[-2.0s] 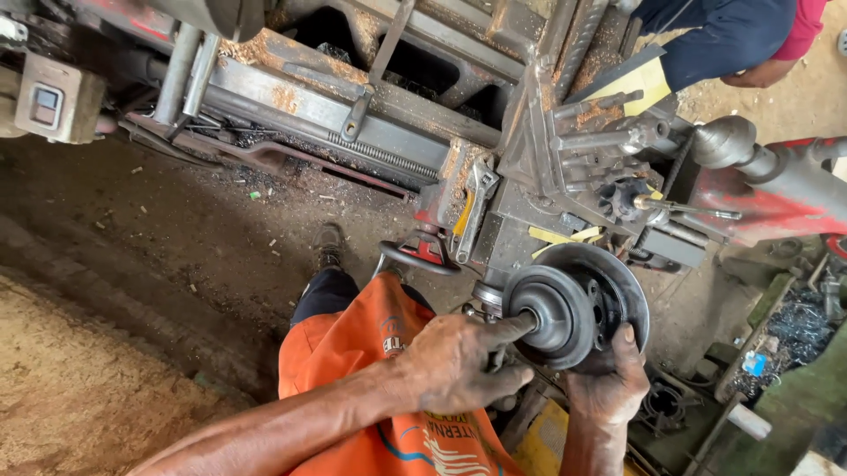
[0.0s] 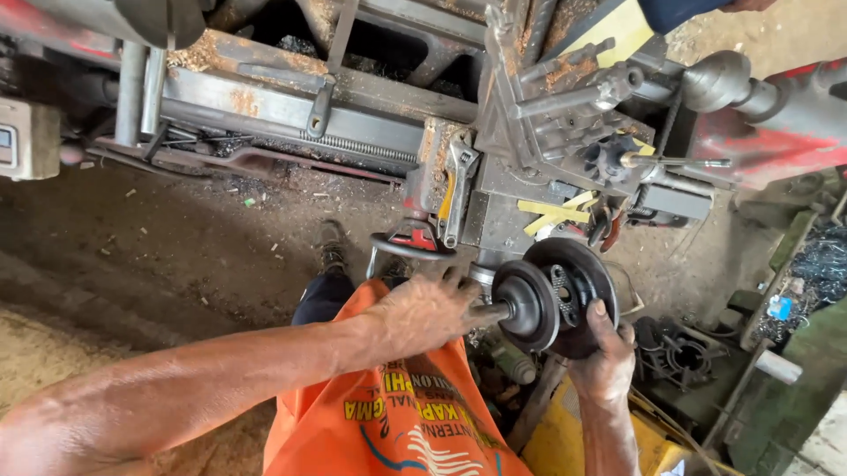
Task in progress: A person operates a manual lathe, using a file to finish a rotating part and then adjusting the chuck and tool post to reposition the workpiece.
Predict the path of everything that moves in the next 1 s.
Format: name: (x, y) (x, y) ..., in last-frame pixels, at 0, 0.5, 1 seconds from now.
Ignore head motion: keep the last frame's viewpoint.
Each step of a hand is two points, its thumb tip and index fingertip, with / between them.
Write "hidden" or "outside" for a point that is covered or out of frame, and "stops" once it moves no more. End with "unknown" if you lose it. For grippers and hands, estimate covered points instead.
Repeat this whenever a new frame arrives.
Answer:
round dark metal pulley assembly: (553, 300) (562, 303) (592, 302)
left hand: (454, 318)/(509, 309) (466, 316)/(523, 311) (512, 313)/(542, 305)
right hand: (600, 304)/(593, 301) (608, 310)/(592, 288) (645, 324)/(625, 286)

